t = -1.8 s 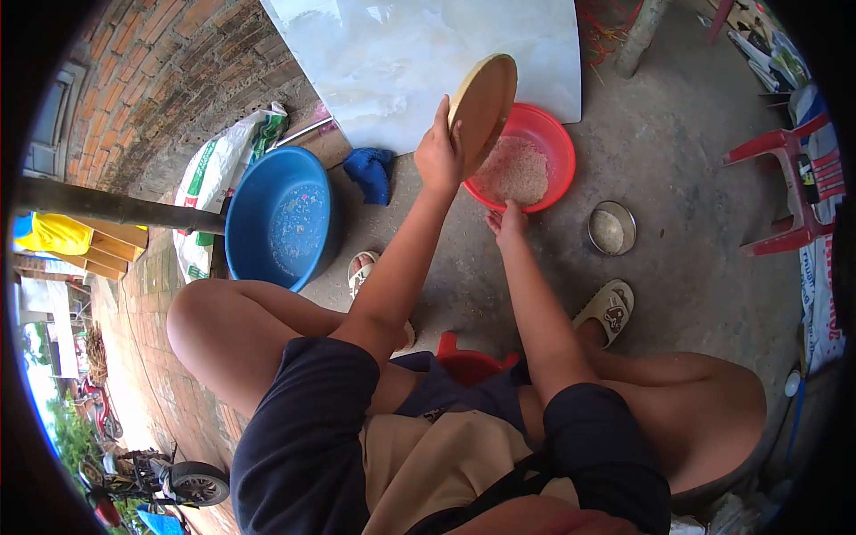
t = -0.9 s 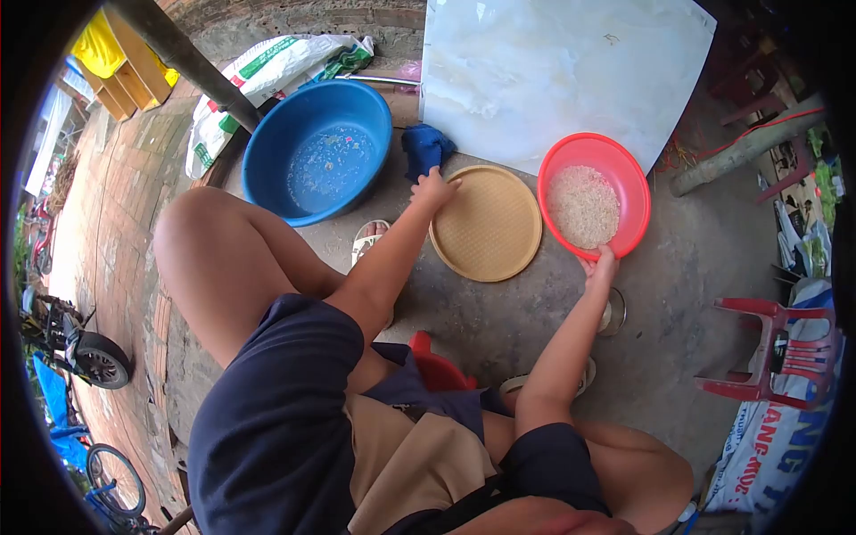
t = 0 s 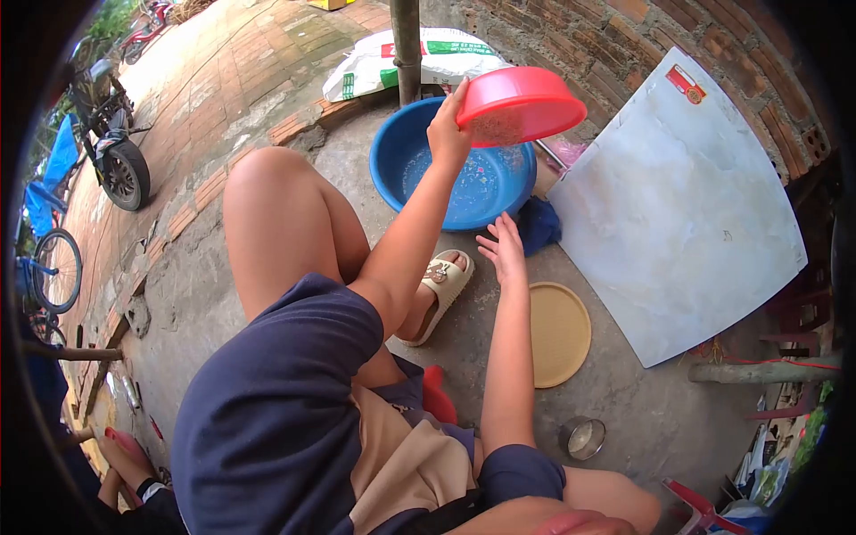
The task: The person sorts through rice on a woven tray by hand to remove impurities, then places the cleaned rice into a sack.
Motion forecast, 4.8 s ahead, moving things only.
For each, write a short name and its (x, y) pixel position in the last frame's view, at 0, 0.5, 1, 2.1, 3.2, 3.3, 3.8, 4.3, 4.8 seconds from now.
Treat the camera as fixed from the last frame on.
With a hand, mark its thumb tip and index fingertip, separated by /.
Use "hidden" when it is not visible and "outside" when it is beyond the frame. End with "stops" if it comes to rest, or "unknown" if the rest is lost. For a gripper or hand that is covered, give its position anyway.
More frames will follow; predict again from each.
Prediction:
red plastic basin: (519, 107) (476, 80) (593, 301) (556, 348) (556, 348) (556, 348) (560, 345) (607, 339) (615, 347)
small steel cup: (582, 437) (582, 437) (582, 437) (531, 137) (583, 339) (565, 343) (562, 339) (595, 333) (610, 341)
left hand: (465, 118)/(467, 83) (430, 94)/(428, 67) (562, 254)/(559, 257) (501, 151)/(514, 114) (574, 321)/(582, 314) (568, 323)/(576, 315) (556, 306)/(539, 300) (574, 275)/(568, 271) (533, 293)/(528, 280)
right hand: (505, 219)/(508, 215) (493, 224)/(494, 219) (591, 401)/(571, 393) (565, 273)/(572, 275) (589, 364)/(594, 352) (580, 370)/(585, 356) (569, 372)/(570, 377) (612, 377)/(609, 383) (600, 380)/(601, 377)

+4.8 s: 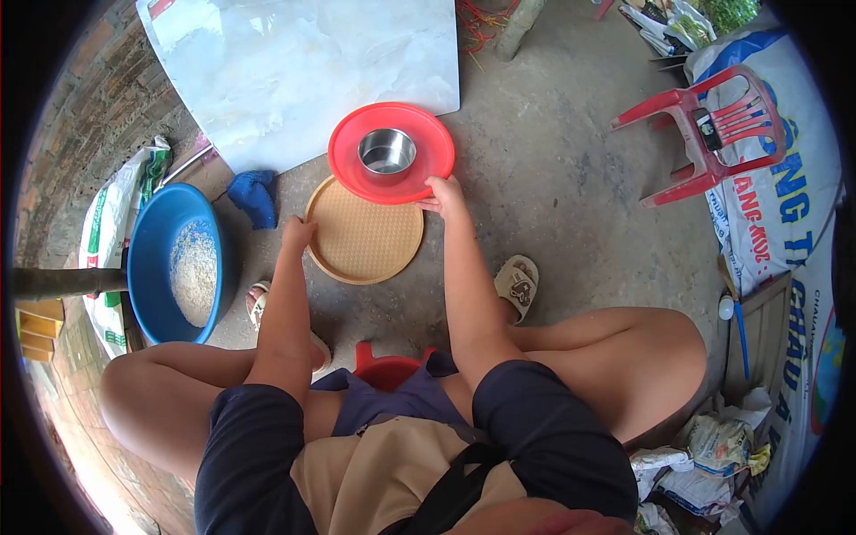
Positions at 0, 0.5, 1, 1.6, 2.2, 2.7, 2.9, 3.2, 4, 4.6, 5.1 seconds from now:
round woven tray: (364, 230) (301, 195) (399, 148) (386, 160) stops
red plastic basin: (391, 152) (423, 146) (447, 188) (456, 178) (465, 169) stops
small steel cup: (387, 154) (416, 142) hidden hidden hidden hidden hidden hidden hidden hidden hidden
left hand: (314, 221)/(301, 221) (238, 169)/(234, 166) (334, 154)/(316, 155) (85, 206)/(62, 142) (186, 102)/(166, 59) (293, 118)/(288, 66) (293, 124)/(294, 76) (279, 120)/(276, 81) (53, 204)/(43, 197) unknown
right hand: (427, 179)/(429, 173) (444, 179)/(455, 171) (460, 136)/(451, 137) (140, 139)/(116, 71) (264, 140)/(214, 69) (302, 132)/(302, 55) (306, 132)/(309, 68) (282, 125)/(297, 56) (41, 196)/(86, 68) unknown

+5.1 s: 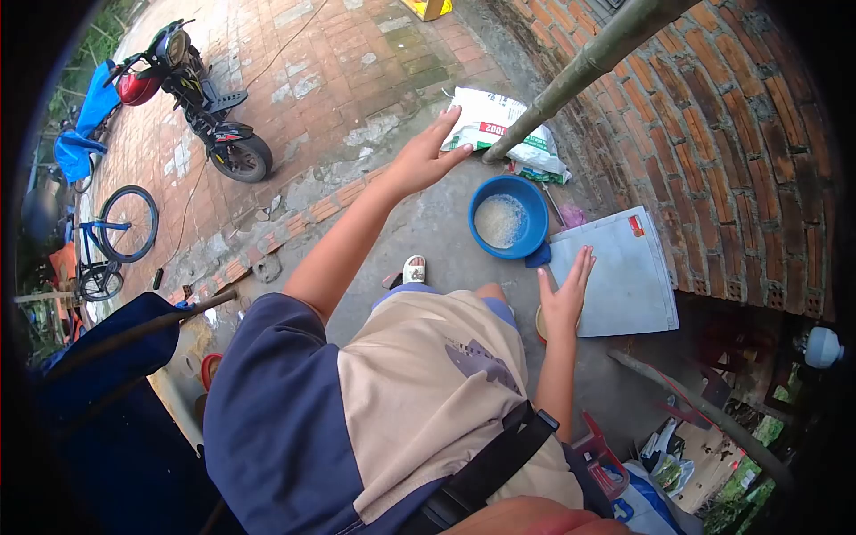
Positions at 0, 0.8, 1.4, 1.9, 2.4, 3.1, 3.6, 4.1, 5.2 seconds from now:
white woven sack with green print: (506, 131) (506, 131) (506, 131) (506, 131) (506, 131) (506, 58) (507, 0) (498, 48) (439, 114)
left hand: (471, 151)/(457, 111) (466, 37)/(458, 41) (516, 38)/(508, 51) (472, 85)/(455, 93) (466, 116)/(454, 125) (517, 26)/(517, 27) outside outside (478, 25)/(531, 40)
right hand: (546, 270)/(589, 247) (514, 91)/(532, 90) (519, 79)/(537, 87) (500, 87)/(516, 97) (479, 129)/(491, 141) (495, 77)/(508, 86) outside (472, 31)/(474, 37) (387, 88)/(409, 85)

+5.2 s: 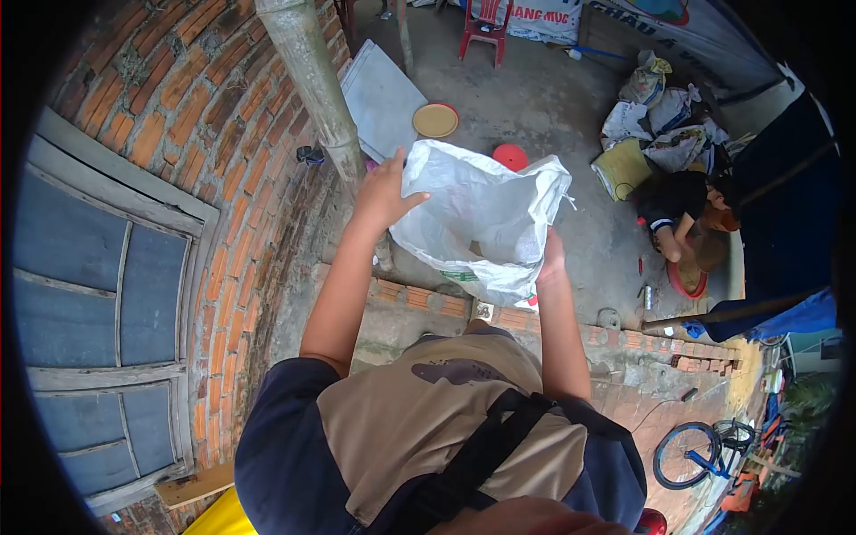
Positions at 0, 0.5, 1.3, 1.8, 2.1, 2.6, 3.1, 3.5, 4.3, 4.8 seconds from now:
white woven sack with green print: (479, 221) (477, 286) (471, 183) (509, 134) (520, 106) (507, 87) (489, 61) (492, 37) (505, 38) (492, 31)
left hand: (441, 195)/(416, 150) (485, 242)/(487, 229) (473, 138)/(467, 128) (479, 81)/(488, 76) (501, 53)/(509, 49) (494, 53)/(479, 22) (464, 25)/(470, 29) (463, 12)/(467, 11) (483, 10)/(479, 14) (477, 8)/(480, 8)
right hand: (536, 218)/(519, 209) (547, 261)/(533, 267) (530, 151)/(511, 146) (542, 97)/(552, 86) (540, 77)/(535, 78) (541, 57)/(529, 58) (523, 15)/(525, 15) (505, 20)/(500, 23) outside (498, 4)/(494, 9)

